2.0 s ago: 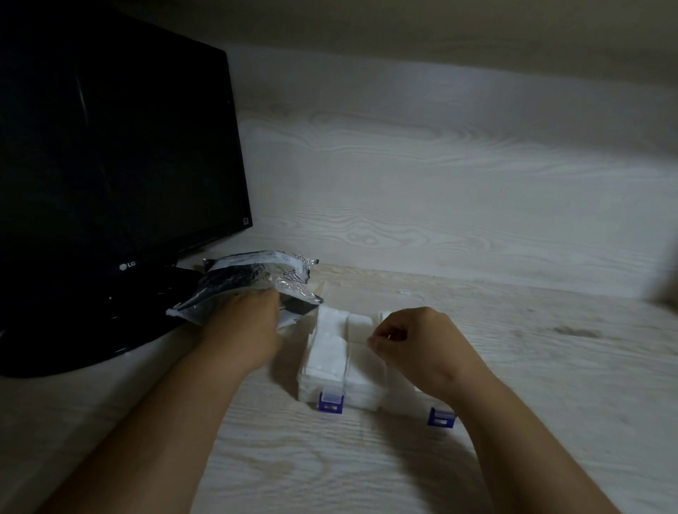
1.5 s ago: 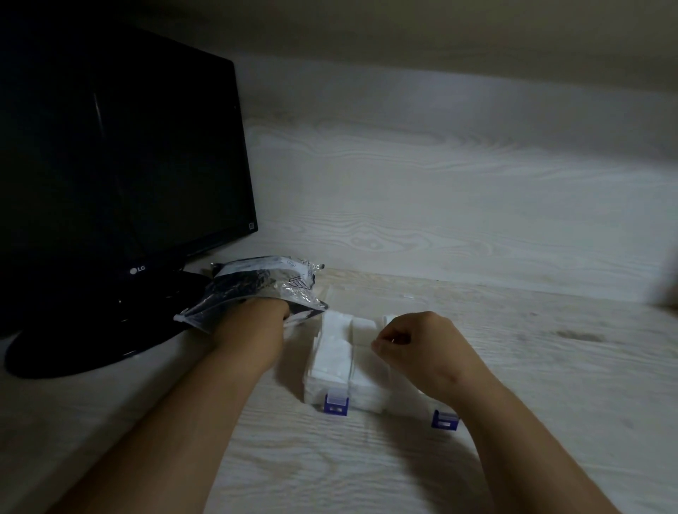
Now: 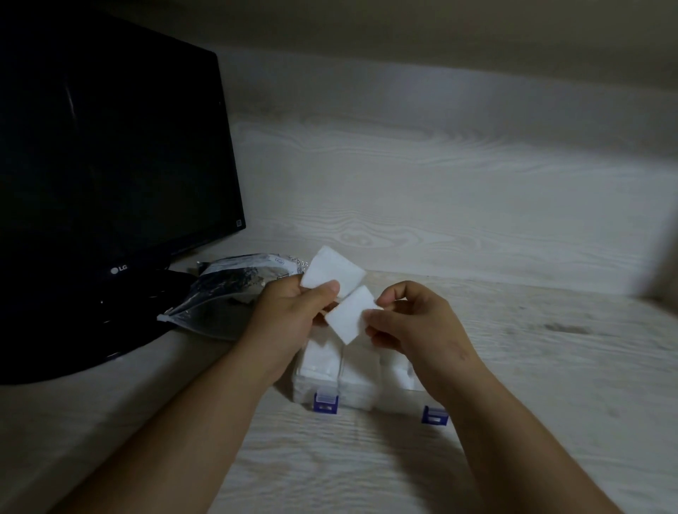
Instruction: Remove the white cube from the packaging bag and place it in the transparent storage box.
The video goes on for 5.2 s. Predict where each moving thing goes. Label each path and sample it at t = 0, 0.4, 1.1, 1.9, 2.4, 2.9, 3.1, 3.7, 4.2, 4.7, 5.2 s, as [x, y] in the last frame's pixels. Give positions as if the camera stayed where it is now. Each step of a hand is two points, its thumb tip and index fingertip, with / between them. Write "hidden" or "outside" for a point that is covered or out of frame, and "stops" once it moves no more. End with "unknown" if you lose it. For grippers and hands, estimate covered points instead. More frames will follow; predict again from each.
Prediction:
white square cotton pads: [343, 294] [352, 299] [359, 312] [371, 319] [399, 364] [396, 379] hidden hidden hidden hidden hidden
white square cotton pads: hidden hidden hidden hidden [277, 335] [277, 335] [277, 335] [277, 335] [281, 338] [284, 340] [309, 301]
left hand: [333, 283]/[341, 294] [336, 302]/[333, 314] [355, 327]/[358, 318] [354, 314]/[350, 308] [380, 339]/[394, 339] [386, 364]/[396, 355] [387, 370]/[379, 367] [380, 332]/[387, 336] [296, 306]/[308, 308] [286, 336]/[277, 311] [307, 296]/[309, 285]
right hand: [367, 316]/[376, 308] [382, 299]/[388, 283] [369, 302]/[379, 297] [385, 310]/[390, 310] [408, 354]/[405, 350] [408, 379]/[398, 372] [398, 383]/[397, 365] [408, 363]/[400, 366] [396, 349]/[389, 356] [389, 338]/[381, 343] [381, 319]/[378, 332]

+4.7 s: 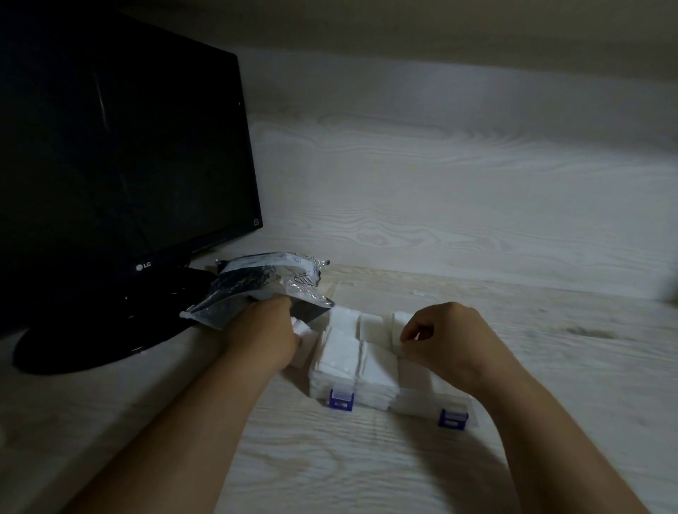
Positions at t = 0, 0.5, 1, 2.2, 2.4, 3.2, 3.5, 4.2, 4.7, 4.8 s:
white square cotton pads: [302, 339] [328, 300] [363, 292] [387, 305] [382, 309] [412, 338] [421, 365] hidden hidden hidden
left hand: [304, 335]/[294, 310] [326, 295]/[328, 285] [359, 285]/[361, 267] [361, 294]/[355, 282] [357, 295]/[357, 283] [402, 323]/[403, 321] [410, 348]/[422, 343] [406, 371]/[390, 378] [395, 328]/[401, 332] [365, 311]/[379, 313]
right hand: [408, 339]/[399, 344] [400, 320]/[397, 333] [392, 306]/[398, 305] [407, 294]/[420, 296] [391, 301]/[404, 304] [418, 333]/[421, 328] [429, 361]/[428, 355] [417, 381]/[407, 374] [419, 345]/[414, 353] [417, 341]/[408, 348]

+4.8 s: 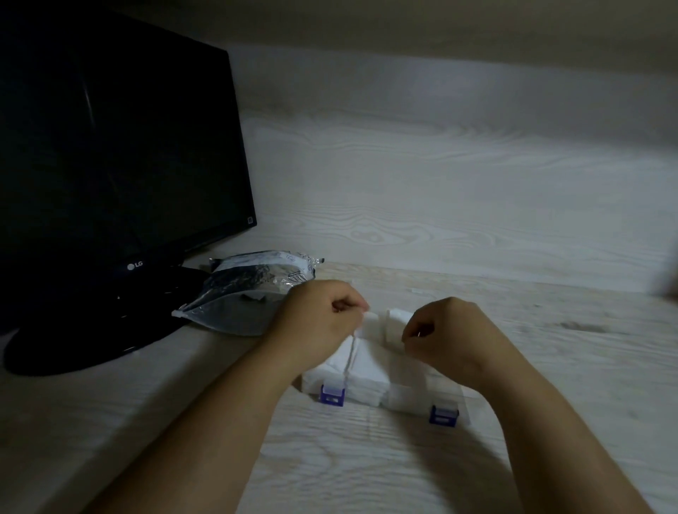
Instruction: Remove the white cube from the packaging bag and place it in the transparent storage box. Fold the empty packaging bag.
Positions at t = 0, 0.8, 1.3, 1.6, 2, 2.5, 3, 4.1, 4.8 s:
silver foil packaging bag: [250, 289] [255, 280] [324, 257] [363, 293] [360, 276] [344, 266] [346, 268] [358, 261] [267, 274]
left hand: [358, 307]/[371, 309] [266, 265]/[266, 274] [263, 236]/[282, 230] [299, 252]/[327, 250] [286, 235]/[314, 243] [275, 248]/[314, 247] [269, 243]/[310, 245] [274, 249]/[315, 251] [246, 281]/[246, 280]
right hand: [410, 336]/[401, 344] [402, 336]/[389, 343] [406, 285]/[406, 283] [416, 281]/[403, 279] [412, 277]/[412, 247] [390, 257]/[388, 225] [424, 284]/[411, 231] [426, 286]/[409, 227] [425, 253]/[412, 241]

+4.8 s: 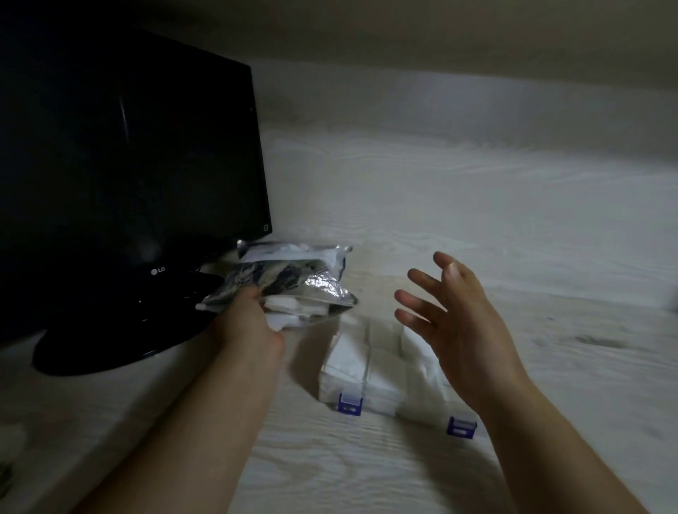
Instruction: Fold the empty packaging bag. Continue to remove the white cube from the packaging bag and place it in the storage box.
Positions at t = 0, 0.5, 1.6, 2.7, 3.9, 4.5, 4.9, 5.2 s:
silver foil packaging bag: [284, 282] [285, 297] [290, 288] stops
white square cotton pads: hidden hidden hidden hidden hidden hidden [328, 296] [377, 319]
left hand: [264, 288]/[263, 287] [236, 280]/[229, 297] [275, 323]/[279, 303] [291, 324]/[287, 307] [280, 325]/[291, 327] [278, 300]/[278, 286] [311, 275]/[327, 269] [366, 291]/[369, 291]
right hand: [445, 266]/[429, 253] [420, 285]/[407, 268] [392, 315]/[393, 319] [390, 317]/[391, 323] [388, 320]/[391, 325] [390, 317]/[391, 324] [401, 313]/[401, 314] [393, 313]/[401, 313]

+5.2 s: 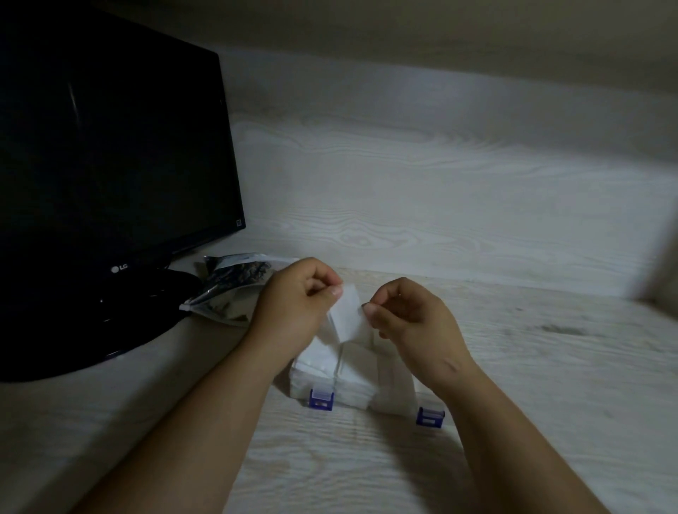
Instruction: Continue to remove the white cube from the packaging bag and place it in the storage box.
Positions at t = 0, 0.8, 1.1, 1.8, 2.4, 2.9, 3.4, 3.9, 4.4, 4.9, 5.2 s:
white square cotton pads: [349, 314] [400, 339] [399, 365] [393, 373] [394, 375] hidden hidden hidden hidden hidden hidden
left hand: [338, 286]/[341, 286] [384, 327]/[390, 327] [389, 347]/[397, 342] [389, 367]/[385, 361] [385, 372]/[368, 375] [383, 343]/[374, 364] [314, 297]/[327, 295] [265, 321]/[270, 302] [254, 321]/[264, 302] [252, 304]/[266, 299] [248, 297]/[259, 290]
right hand: [365, 307]/[372, 306] [407, 327]/[410, 325] [412, 357]/[407, 352] [403, 383]/[395, 374] [408, 383]/[390, 372] [400, 361]/[404, 368] [389, 342]/[397, 356] [385, 328]/[389, 345] [377, 328]/[385, 347] [381, 324]/[388, 343] [381, 321]/[389, 344]

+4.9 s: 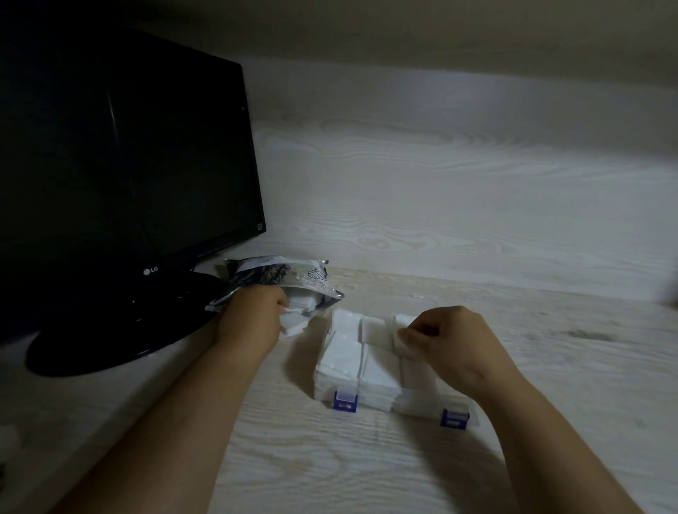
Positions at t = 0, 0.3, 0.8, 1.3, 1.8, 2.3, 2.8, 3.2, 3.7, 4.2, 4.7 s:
white square cotton pads: hidden hidden [299, 282] [354, 291] [400, 310] [416, 343] [419, 372] [416, 383] hidden hidden hidden
left hand: [273, 306]/[286, 301] [269, 299]/[280, 292] [273, 286]/[284, 278] [328, 274]/[339, 267] [384, 283]/[384, 273] [409, 330]/[411, 326] [418, 364]/[421, 351] [413, 374]/[414, 364] [399, 349]/[409, 354] [316, 305]/[326, 304] [297, 326]/[295, 317]
right hand: [401, 327]/[408, 346] [401, 324]/[409, 347] [402, 321]/[406, 341] [408, 308]/[409, 308] [406, 314]/[419, 312] [429, 339]/[432, 334] [433, 378]/[429, 373] [422, 384]/[409, 374] [424, 365]/[414, 362] [411, 341]/[400, 346] [408, 334]/[396, 338]

